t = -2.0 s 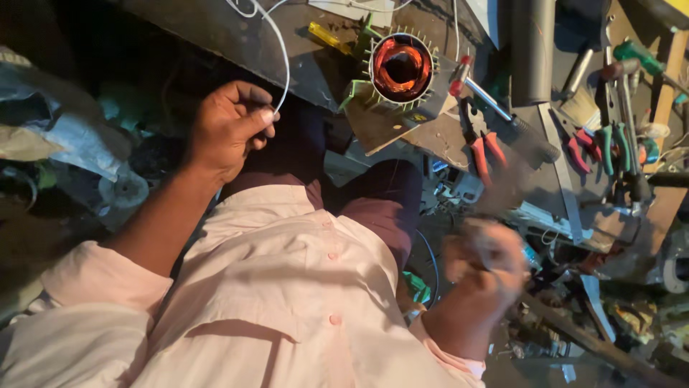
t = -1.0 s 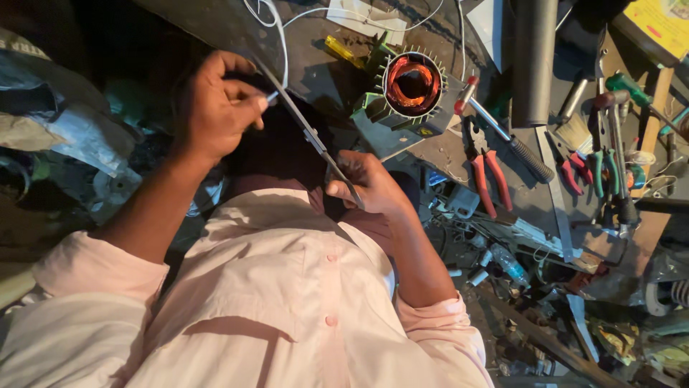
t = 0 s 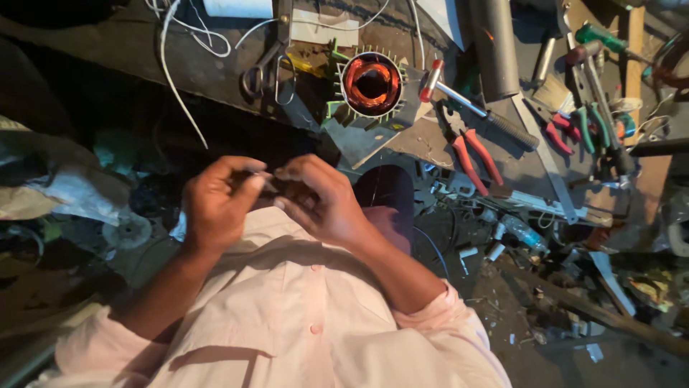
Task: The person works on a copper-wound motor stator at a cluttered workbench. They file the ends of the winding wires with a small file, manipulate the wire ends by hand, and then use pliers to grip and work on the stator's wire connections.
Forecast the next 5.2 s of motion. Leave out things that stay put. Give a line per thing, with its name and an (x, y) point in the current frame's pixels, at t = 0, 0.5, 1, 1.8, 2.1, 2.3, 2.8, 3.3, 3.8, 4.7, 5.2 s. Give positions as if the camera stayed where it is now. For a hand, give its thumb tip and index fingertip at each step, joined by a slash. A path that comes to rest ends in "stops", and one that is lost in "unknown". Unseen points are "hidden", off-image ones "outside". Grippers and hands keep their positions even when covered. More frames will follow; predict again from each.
short white sleeve piece: (265, 176) (362, 192) (379, 196) (433, 174) (428, 179) (422, 174) (419, 165) (414, 158) (412, 147) (395, 124) (389, 120)
thin copper lead wire: hidden hidden hidden (398, 140) (401, 152) (402, 157) (402, 149) (400, 142) (392, 126) (387, 118) (382, 115)
left hand: (259, 177)/(261, 167) (356, 197)/(358, 185) (369, 201)/(371, 192) (392, 131)/(395, 123) (400, 155)/(404, 145) (395, 157)/(404, 144) (394, 155)/(407, 140) (392, 149)/(407, 126) (382, 123)/(389, 113) (381, 121)/(386, 110) (378, 119)/(383, 109)
right hand: (280, 199)/(282, 175) (366, 198)/(368, 191) (377, 196)/(382, 193) (417, 176)/(422, 174) (413, 175)/(422, 172) (408, 172)/(417, 170) (408, 165)/(418, 161) (403, 159)/(412, 155) (404, 144)/(412, 141) (391, 130)/(399, 124) (391, 127)/(396, 126)

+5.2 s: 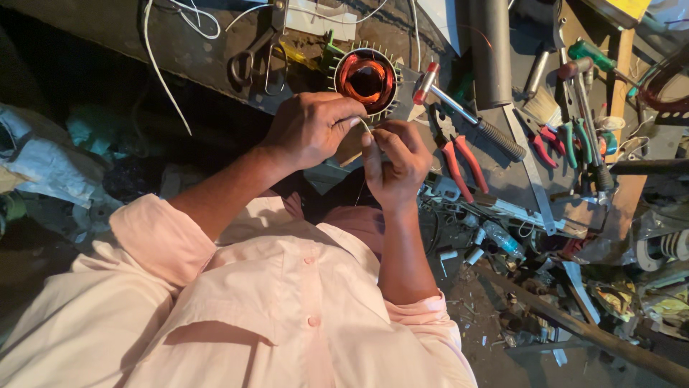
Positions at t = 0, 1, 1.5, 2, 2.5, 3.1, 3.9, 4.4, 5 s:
short white sleeve piece: (365, 126) (367, 123) (362, 124) (353, 111) (351, 109) (343, 107) (356, 119) stops
thin copper lead wire: (361, 120) (362, 120) (359, 122) (351, 111) (351, 109) (345, 110) hidden hidden hidden
left hand: (356, 123)/(361, 113) (357, 123)/(361, 114) (353, 127)/(360, 116) (340, 109)/(350, 100) (341, 113)/(351, 100) (339, 121)/(353, 101) (364, 206)/(370, 187) (377, 208)/(375, 201) (407, 221)/(393, 217)
right hand: (367, 133)/(373, 132) (372, 130)/(377, 124) (363, 129)/(369, 125) (360, 121)/(362, 114) (359, 119)/(360, 112) (354, 123)/(353, 110) (418, 203)/(425, 188) (403, 244)/(408, 192) (439, 269)/(435, 214)

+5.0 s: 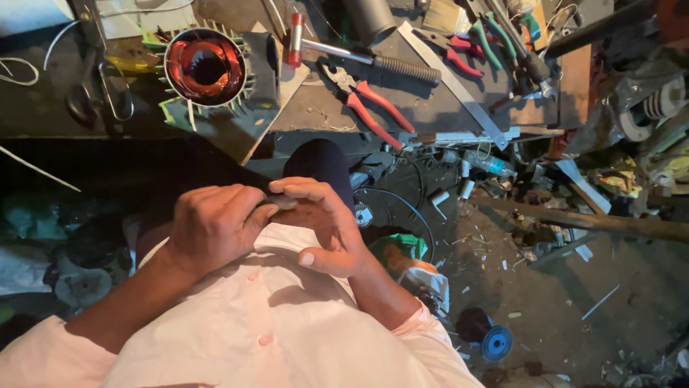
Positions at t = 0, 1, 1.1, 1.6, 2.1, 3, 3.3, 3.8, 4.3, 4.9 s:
short white sleeve piece: (192, 115) (192, 115) (192, 115) (192, 115) (192, 115) (150, 109) (137, 111) (120, 114) (112, 111) (132, 114)
small flat metal file: hidden outside (438, 10) (287, 189) (285, 159) (141, 149) (136, 162) (131, 162) (192, 184) (137, 149)
thin copper lead wire: hidden hidden hidden hidden hidden (109, 153) (98, 154) (94, 148) (104, 143) (122, 148)
left hand: (275, 206)/(253, 209) (228, 197)/(220, 193) (235, 193)/(226, 189) (277, 173)/(278, 181) (198, 153)/(174, 128) (92, 166)/(89, 167) (86, 168)/(75, 170) (92, 171)/(77, 177) (59, 155)/(74, 166) (138, 161)/(140, 167)
right hand: (302, 256)/(287, 190) (440, 10)/(460, 15) (436, 64)/(450, 69) (303, 224)/(307, 210) (295, 175)/(287, 167) (171, 179)/(159, 167) (153, 177)/(153, 167) (159, 185)/(163, 172) (212, 196)/(208, 187) (164, 165)/(158, 157)

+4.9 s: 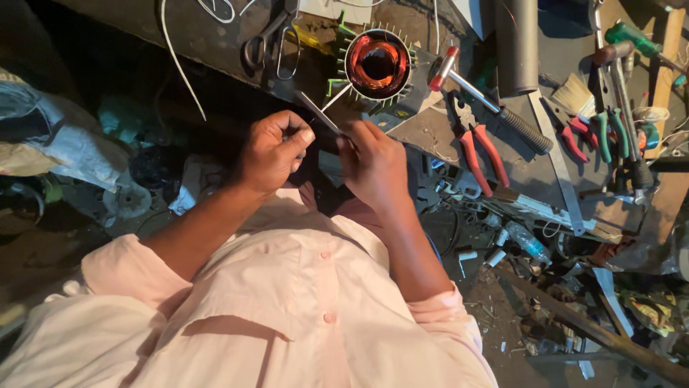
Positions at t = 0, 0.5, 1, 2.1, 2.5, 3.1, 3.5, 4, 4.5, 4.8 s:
small flat metal file: (332, 125) (320, 116) (320, 135) (321, 121) (321, 124) (327, 151) (328, 137) (315, 128) (337, 118) (335, 118)
right hand: (342, 145)/(345, 138) (325, 137)/(328, 128) (335, 154)/(335, 148) (327, 142)/(330, 135) (325, 144)/(329, 141) (335, 167)/(341, 165) (335, 157)/(341, 156) (323, 142)/(329, 141) (340, 128)/(328, 112) (336, 129)/(325, 112)

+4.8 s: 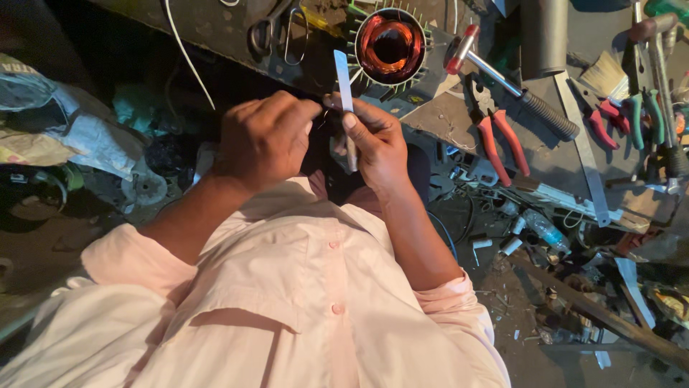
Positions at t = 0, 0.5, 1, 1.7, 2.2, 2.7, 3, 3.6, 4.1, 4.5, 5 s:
short white sleeve piece: (354, 75) (356, 77) (347, 83) (346, 80) (343, 81) stops
small flat metal file: (347, 106) (347, 107) (337, 115) (336, 115) (328, 107) (340, 121) (320, 123) (333, 116) (338, 117) (331, 137) (336, 120)
left hand: (309, 124)/(314, 115) (316, 127)/(325, 117) (314, 114)/(309, 129) (310, 111)/(308, 124) (316, 116)/(310, 120) (312, 117)/(312, 128) (311, 119)/(313, 127) (311, 119)/(312, 129) (311, 118)/(313, 129) (306, 117)/(308, 128) (313, 120)/(313, 133)
right hand: (348, 117)/(336, 99) (346, 118)/(336, 101) (340, 129)/(341, 124) (336, 140)/(339, 133) (330, 131)/(337, 127) (340, 142)/(345, 141) (327, 137)/(332, 133) (333, 134)/(336, 130) (339, 138)/(340, 135) (337, 145)/(340, 142) (342, 142)/(346, 140)

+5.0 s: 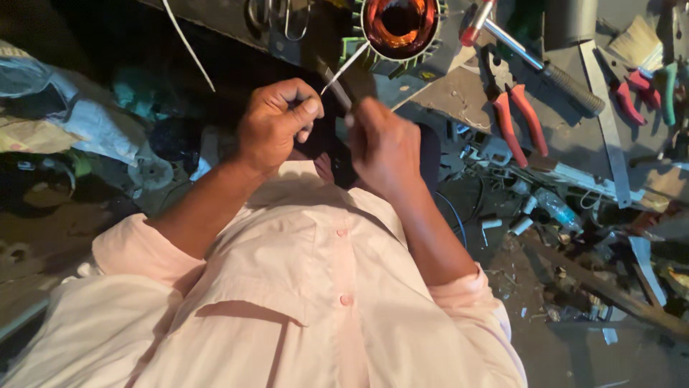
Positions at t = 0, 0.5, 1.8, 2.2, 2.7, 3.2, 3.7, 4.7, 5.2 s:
small flat metal file: (343, 100) (344, 95) (343, 93) (327, 103) (327, 106) (316, 102) (331, 107) (329, 91) (358, 103)
left hand: (319, 101)/(319, 115) (315, 102)/(318, 114) (312, 89)/(315, 102) (308, 95)/(311, 106) (309, 96)/(310, 106) (308, 97)/(308, 109) (308, 97)/(308, 110) (310, 101)/(311, 112) (287, 75)/(310, 102)
right hand: (350, 125)/(355, 122) (347, 114)/(345, 107) (346, 103)/(341, 97) (336, 116)/(338, 110) (340, 120)/(339, 112) (329, 116)/(331, 110) (336, 123)/(341, 120) (331, 112)/(336, 109) (357, 117)/(358, 114)

